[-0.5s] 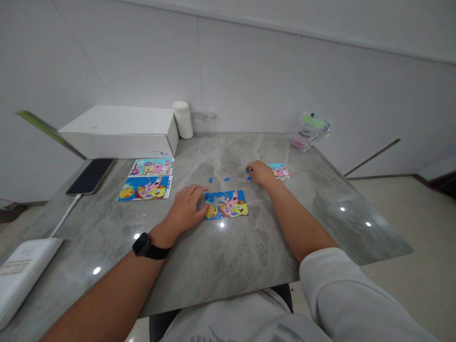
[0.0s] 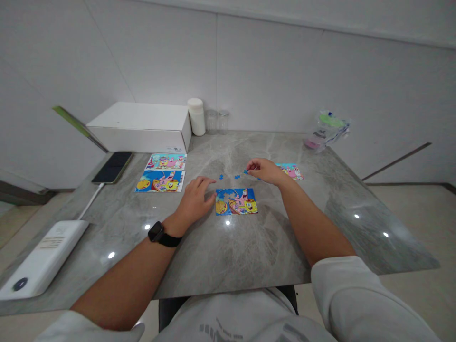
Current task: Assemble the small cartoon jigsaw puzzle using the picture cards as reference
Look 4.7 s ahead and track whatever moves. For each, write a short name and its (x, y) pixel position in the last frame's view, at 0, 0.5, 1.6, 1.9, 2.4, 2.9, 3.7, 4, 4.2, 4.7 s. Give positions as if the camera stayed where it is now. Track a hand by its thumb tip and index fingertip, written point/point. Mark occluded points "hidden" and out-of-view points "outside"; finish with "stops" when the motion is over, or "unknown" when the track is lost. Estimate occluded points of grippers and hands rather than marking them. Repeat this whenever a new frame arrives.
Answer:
small blue puzzle piece: (246, 172) (224, 186) (223, 193) (223, 193) (223, 194) (223, 194) hidden hidden hidden hidden
left hand: (213, 193)/(216, 184) (214, 188)/(215, 188) (218, 199)/(219, 197) (224, 209)/(221, 199) (223, 212)/(221, 202) (223, 212)/(221, 202) (223, 211)/(224, 202) (223, 211)/(223, 202) (223, 210)/(221, 202) (220, 204)/(220, 201)
right hand: (248, 173)/(246, 172) (223, 187)/(224, 184) (229, 196)/(226, 196) (229, 196)/(225, 198) (228, 199)/(225, 199) (228, 199)/(225, 199) (239, 181)/(238, 182) (249, 169)/(249, 170) (252, 167)/(252, 168) (248, 175)/(244, 173)

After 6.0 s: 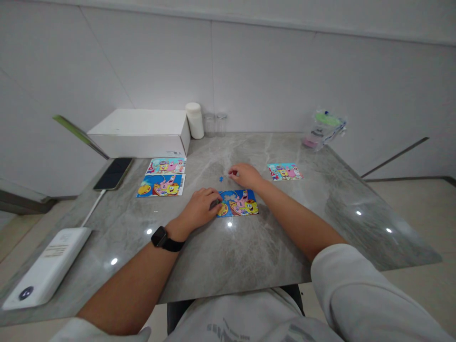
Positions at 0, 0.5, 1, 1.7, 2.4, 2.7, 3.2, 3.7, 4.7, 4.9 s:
small blue puzzle piece: (221, 179) (223, 182) (237, 191) (233, 197) (235, 195) hidden hidden hidden hidden hidden
small blue puzzle piece: (258, 178) (258, 178) (258, 178) (258, 178) (258, 178) (258, 178) (258, 178) (259, 178) (244, 182) (241, 186)
left hand: (221, 206)/(223, 203) (221, 206)/(222, 203) (221, 207)/(223, 203) (230, 219)/(235, 215) (230, 219)/(236, 215) (230, 219)/(236, 214) (230, 216)/(236, 213) (224, 201)/(225, 198) (224, 204)/(227, 200) (225, 206)/(229, 204)
right hand: (229, 176)/(229, 175) (225, 183)/(224, 180) (239, 189)/(237, 189) (237, 196)/(235, 196) (235, 197)/(234, 195) (240, 190)/(237, 190) (268, 172)/(264, 169) (264, 179)/(257, 177) (244, 183)/(245, 182) (242, 186)/(240, 186)

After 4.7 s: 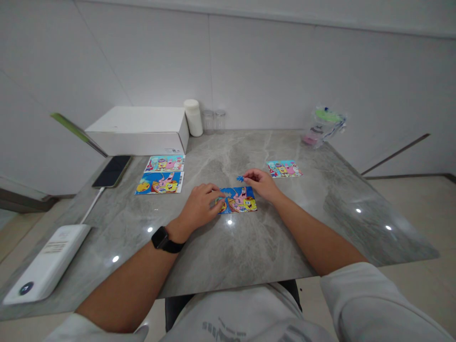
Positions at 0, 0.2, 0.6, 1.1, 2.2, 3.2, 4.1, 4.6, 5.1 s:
small blue puzzle piece: (242, 179) (240, 183) (230, 192) (229, 194) (231, 194) hidden hidden hidden hidden
small blue puzzle piece: (239, 178) (239, 178) (239, 178) (239, 178) (239, 178) (239, 177) (241, 178) (224, 192) (224, 191)
left hand: (223, 201)/(225, 197) (224, 203)/(227, 201) (227, 209)/(230, 208) (228, 212)/(233, 209) (228, 213)/(234, 209) (225, 205)/(227, 203) (217, 193)/(218, 191) (220, 196)/(222, 193) (220, 193)/(221, 195)
right hand: (243, 180)/(243, 179) (241, 184)/(239, 183) (233, 193)/(230, 193) (232, 194)/(229, 195) (234, 194)/(231, 192) (246, 184)/(238, 181) (244, 179)/(243, 179) (227, 194)/(224, 192) (228, 191)/(228, 192)

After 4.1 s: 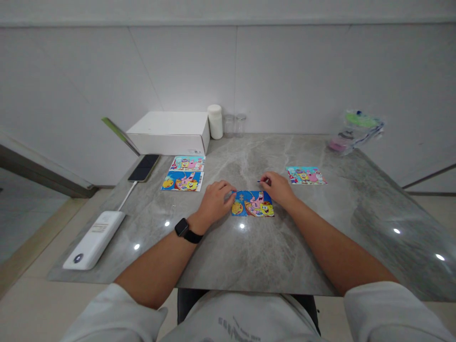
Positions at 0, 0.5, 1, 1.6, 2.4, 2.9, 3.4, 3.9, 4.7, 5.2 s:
small blue puzzle piece: (259, 181) (241, 195) (242, 193) (245, 188) (241, 195) (242, 194) (242, 194) (241, 194) hidden hidden
left hand: (234, 194)/(236, 193) (238, 197)/(239, 195) (238, 195)/(239, 197) (234, 200)/(236, 194) (237, 207)/(238, 202) (237, 207)/(240, 202) (237, 206)/(242, 201) (237, 206)/(241, 201) (230, 209)/(232, 196) (234, 212)/(236, 203)
right hand: (262, 183)/(261, 183) (244, 197)/(241, 194) (246, 193)/(246, 194) (247, 187)/(249, 188) (244, 195)/(242, 197) (244, 195)/(242, 196) (243, 196)/(241, 195) (244, 197)/(242, 197) (277, 210)/(272, 204) (273, 215)/(266, 205)

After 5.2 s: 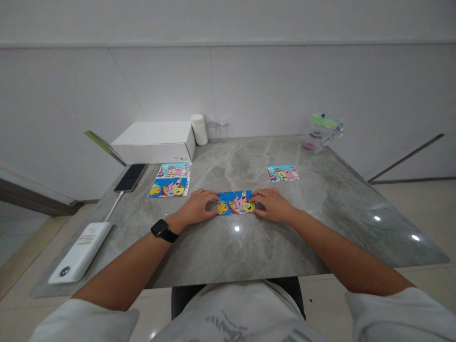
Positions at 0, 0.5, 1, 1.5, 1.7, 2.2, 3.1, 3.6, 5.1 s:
blue cartoon jigsaw puzzle: (236, 202) (267, 204) (296, 196) (299, 191) (298, 191) (286, 192) stops
left hand: (219, 212)/(220, 203) (248, 213)/(250, 206) (280, 206)/(279, 200) (281, 201)/(281, 197) (281, 203)/(281, 197) (238, 196)/(241, 189) (212, 203)/(216, 199) (209, 201)/(214, 198) (209, 201)/(213, 197)
right hand: (255, 211)/(249, 202) (286, 217)/(278, 205) (315, 207)/(308, 202) (315, 202)/(309, 199) (315, 202)/(308, 196) (287, 191)/(279, 185) (239, 195)/(235, 194) (241, 199)/(236, 200) (240, 199)/(236, 200)

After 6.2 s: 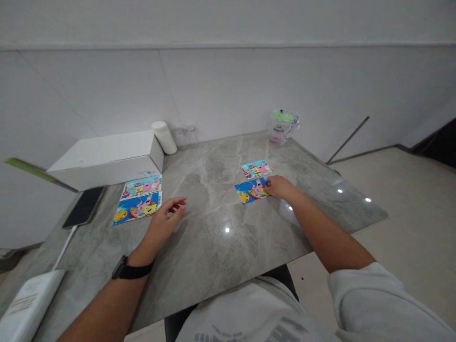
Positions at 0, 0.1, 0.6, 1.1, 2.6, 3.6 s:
blue cartoon jigsaw puzzle: (253, 190) (239, 194) (207, 203) (208, 206) (206, 201) (207, 202)
left hand: (184, 207)/(185, 200) (183, 204)/(184, 197) (188, 207)/(185, 196) (196, 206)/(195, 202) (195, 198)/(197, 194) (199, 195)/(197, 194)
right hand: (265, 189)/(266, 187) (252, 192)/(254, 191) (218, 192)/(216, 186) (219, 199)/(217, 196) (216, 195)/(215, 193) (217, 187)/(213, 183)

